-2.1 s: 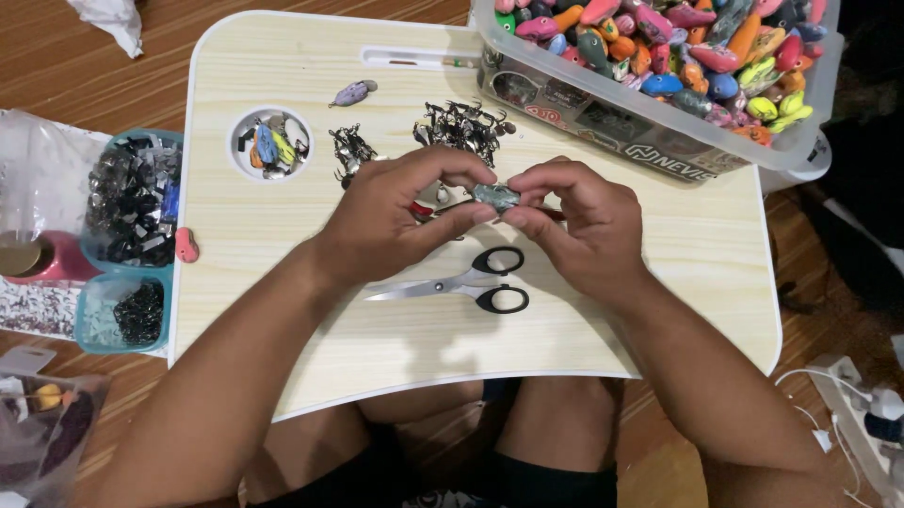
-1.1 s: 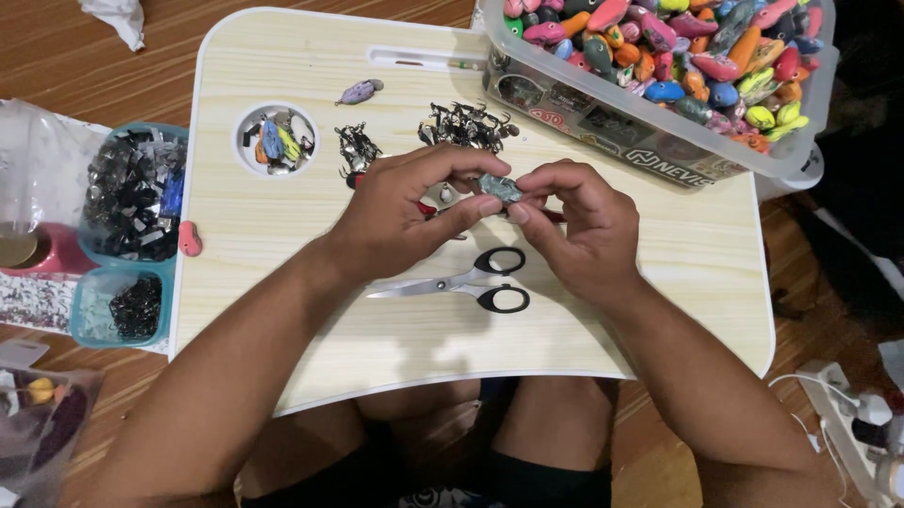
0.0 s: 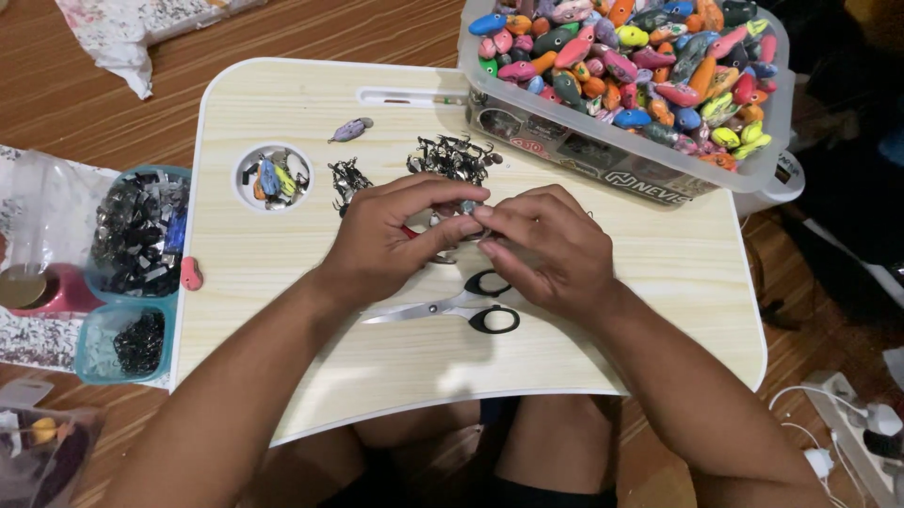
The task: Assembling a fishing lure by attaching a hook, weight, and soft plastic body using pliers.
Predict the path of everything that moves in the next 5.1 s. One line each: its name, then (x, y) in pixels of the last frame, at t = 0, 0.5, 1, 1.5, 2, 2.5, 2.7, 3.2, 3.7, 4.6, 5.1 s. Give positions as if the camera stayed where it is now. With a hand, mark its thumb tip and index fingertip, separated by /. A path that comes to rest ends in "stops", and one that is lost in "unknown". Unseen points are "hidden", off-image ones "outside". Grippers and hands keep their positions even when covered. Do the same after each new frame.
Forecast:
gray-green soft lure: (469, 209) (467, 209) (463, 207) (469, 204) (468, 201) (476, 216) (475, 216) (477, 221) (462, 207) (457, 202) (444, 196)
red-handled needle-nose pliers: (474, 235) (474, 235) (474, 235) (474, 235) (474, 235) (474, 235) (474, 235) (474, 235) (474, 235) (484, 232) (543, 183)
left hand: (475, 228)/(484, 196) (464, 222)/(472, 193) (465, 223)/(470, 192) (464, 214)/(471, 184) (454, 206)/(468, 174) (458, 213)/(481, 188) (459, 214)/(481, 191) (461, 220)/(477, 197) (476, 250)/(468, 180) (472, 223)/(475, 179) (458, 212)/(460, 174)
right hand: (484, 240)/(476, 212) (490, 235)/(482, 215) (486, 237)/(479, 209) (486, 237)/(486, 195) (484, 233)/(485, 204) (478, 229)/(487, 203) (478, 228)/(489, 206) (479, 238)/(501, 233) (486, 229)/(499, 213) (522, 250)/(521, 210) (564, 220)/(561, 220)

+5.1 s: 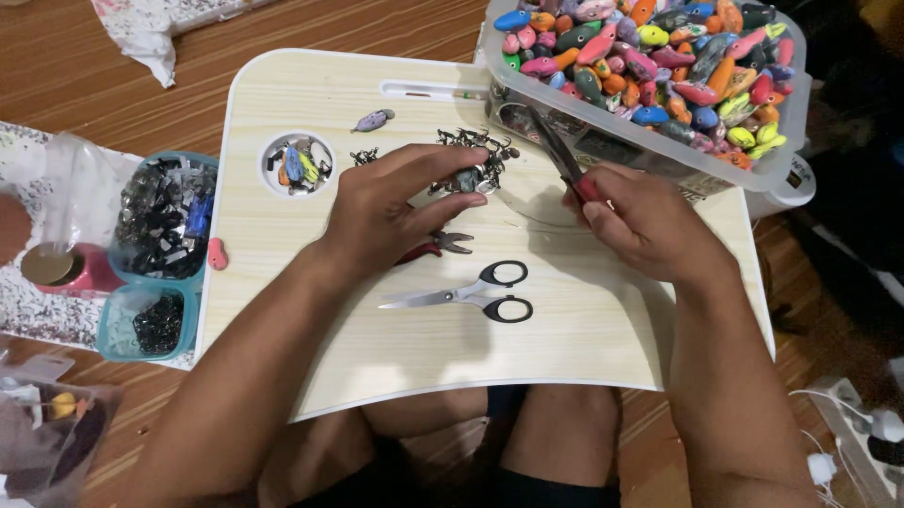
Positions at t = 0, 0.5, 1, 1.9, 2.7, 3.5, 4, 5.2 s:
gray-green soft lure: (465, 179) (472, 192) (479, 197) (484, 196) (484, 198) (480, 195) (469, 187) (486, 188)
red-handled needle-nose pliers: (568, 165) (553, 201) (564, 200) (574, 205) (568, 197) (557, 200) (548, 190) (500, 218)
left hand: (478, 196)/(482, 157) (481, 207)/(485, 177) (485, 214)/(491, 183) (494, 219)/(493, 191) (488, 213)/(492, 190) (490, 211)/(493, 188) (483, 198)/(485, 175) (473, 200)/(485, 170)
right hand: (582, 209)/(578, 209) (573, 215)/(566, 188) (582, 217)/(578, 188) (589, 217)/(601, 190) (588, 188)/(601, 179) (575, 212)/(585, 187) (566, 199)/(580, 178) (528, 247)/(524, 205)

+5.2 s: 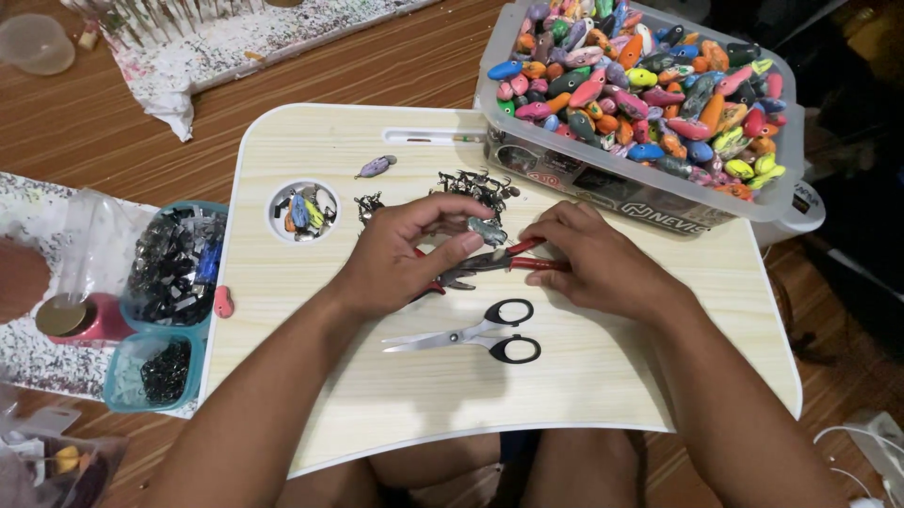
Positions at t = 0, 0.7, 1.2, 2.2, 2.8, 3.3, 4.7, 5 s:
gray-green soft lure: (487, 230) (502, 247) (502, 248) (505, 247) (502, 247) (490, 235) (482, 224) (479, 222)
left hand: (475, 243)/(486, 213) (494, 264)/(503, 233) (496, 265)/(507, 234) (481, 242)/(501, 217) (484, 243)/(505, 216) (469, 225)/(495, 209) (460, 222)/(476, 200) (456, 219)/(474, 193)
right hand: (534, 286)/(527, 244) (518, 265)/(522, 239) (519, 261)/(520, 239) (508, 276)/(529, 248) (506, 274)/(527, 247) (505, 263)/(526, 241) (489, 272)/(491, 214) (493, 265)/(495, 230)

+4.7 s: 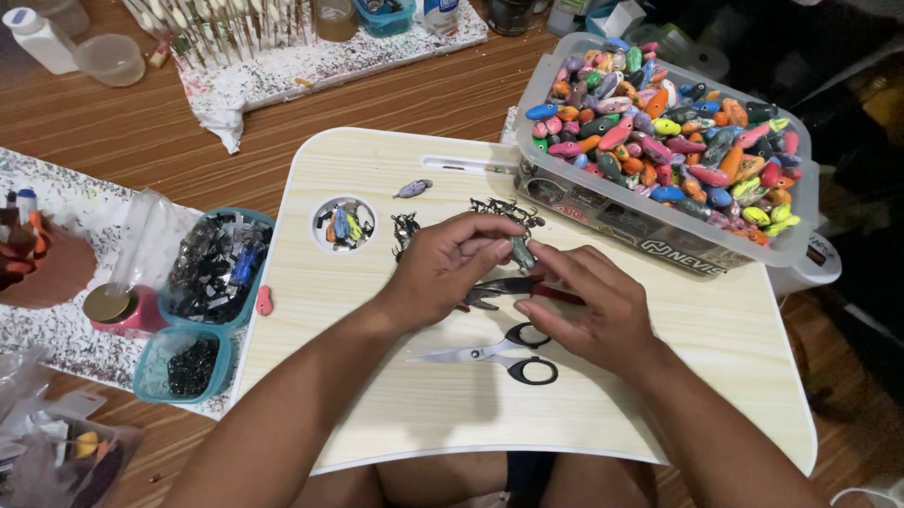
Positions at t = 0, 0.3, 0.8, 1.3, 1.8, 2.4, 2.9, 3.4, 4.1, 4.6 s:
gray-green soft lure: (521, 253) (517, 251) (516, 255) (533, 269) (537, 274) (525, 261) (435, 187) (429, 191) (429, 203) (428, 212)
red-handled needle-nose pliers: (524, 285) (524, 285) (524, 285) (524, 285) (524, 285) (524, 285) (524, 285) (524, 285) (531, 299) (541, 306)
left hand: (502, 249)/(517, 231) (497, 246)/(514, 225) (498, 247)/(520, 228) (518, 276)/(528, 248) (519, 284)/(525, 258) (510, 264)/(516, 240) (426, 192)/(425, 177) (430, 210)/(425, 195) (476, 255)/(482, 241) (488, 260)/(490, 245)
right hand: (523, 297)/(531, 244) (528, 291)/(533, 258) (555, 310)/(555, 268) (530, 303)/(542, 259) (539, 293)/(546, 255) (530, 301)/(536, 256) (543, 283)/(542, 253) (572, 277)/(563, 263) (567, 324)/(564, 287) (555, 294)/(557, 269)

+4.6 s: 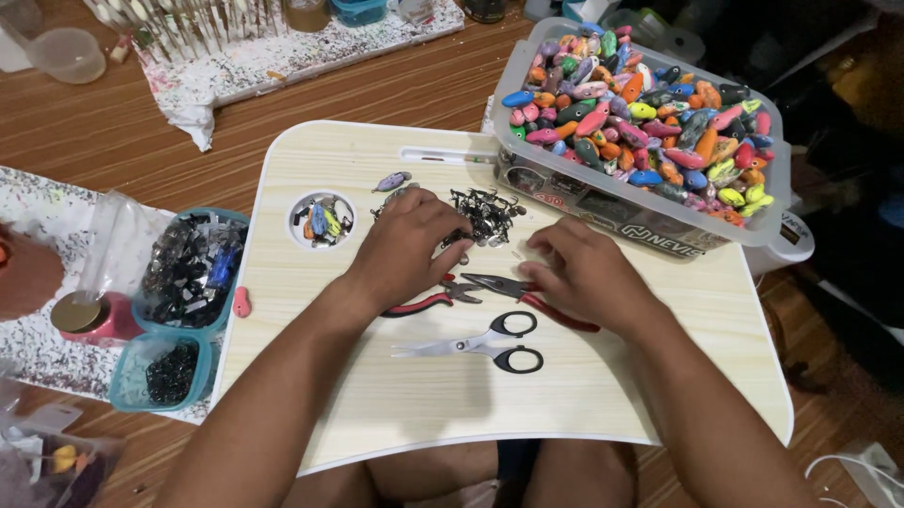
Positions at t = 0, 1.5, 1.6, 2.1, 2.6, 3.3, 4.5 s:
thin wire strand: hidden (580, 231) (587, 225) (565, 239) (542, 255) (490, 172) (583, 206)
small metal spinner blade with swivel: hidden hidden (600, 255) (554, 262) hidden hidden hidden
left hand: (465, 244)/(467, 228) (455, 226)/(460, 215) (456, 227)/(461, 214) (487, 246)/(495, 228) (519, 275)/(527, 263) (477, 215)/(487, 207) (535, 164)/(547, 144)
right hand: (533, 275)/(534, 250) (579, 213)/(580, 210) (597, 205)/(597, 200) (632, 204)/(615, 196) (615, 222)/(598, 213) (546, 257)/(536, 249) (606, 215)/(589, 200)

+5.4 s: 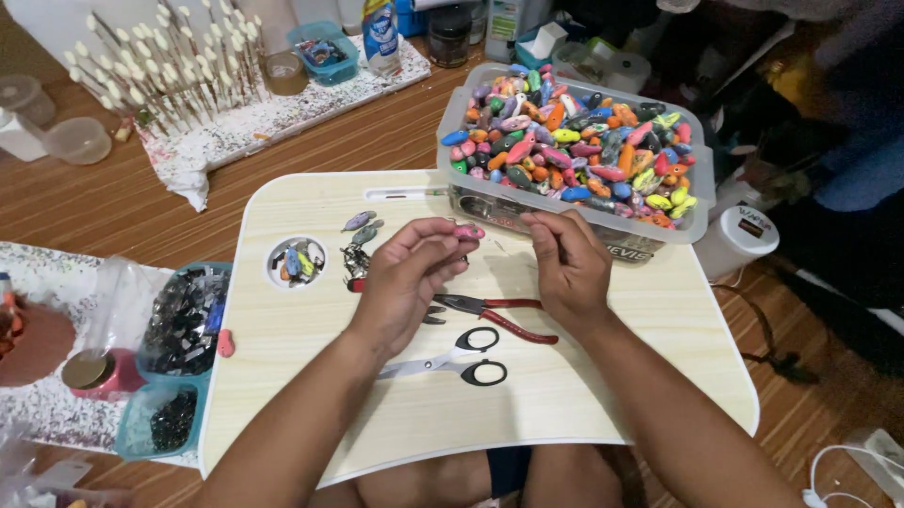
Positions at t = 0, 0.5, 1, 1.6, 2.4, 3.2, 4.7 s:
pink soft lure body: (469, 233) (521, 344) (521, 344) (563, 433) (479, 278) (472, 269) (469, 265)
thin wire strand: (518, 216) (492, 222) (514, 222) (517, 224) (533, 210) (540, 206) (689, 214)
left hand: (449, 243)/(452, 225) (437, 244)/(435, 224) (542, 427)/(556, 379) (560, 435)/(558, 422) (483, 284)/(481, 263) (479, 254)/(471, 240) (643, 210)/(647, 199)
right hand: (534, 224)/(520, 217) (515, 236)/(500, 225) (529, 227)/(518, 221) (531, 232)/(521, 226) (542, 221)/(531, 217) (550, 219)/(538, 217) (704, 227)/(687, 215)

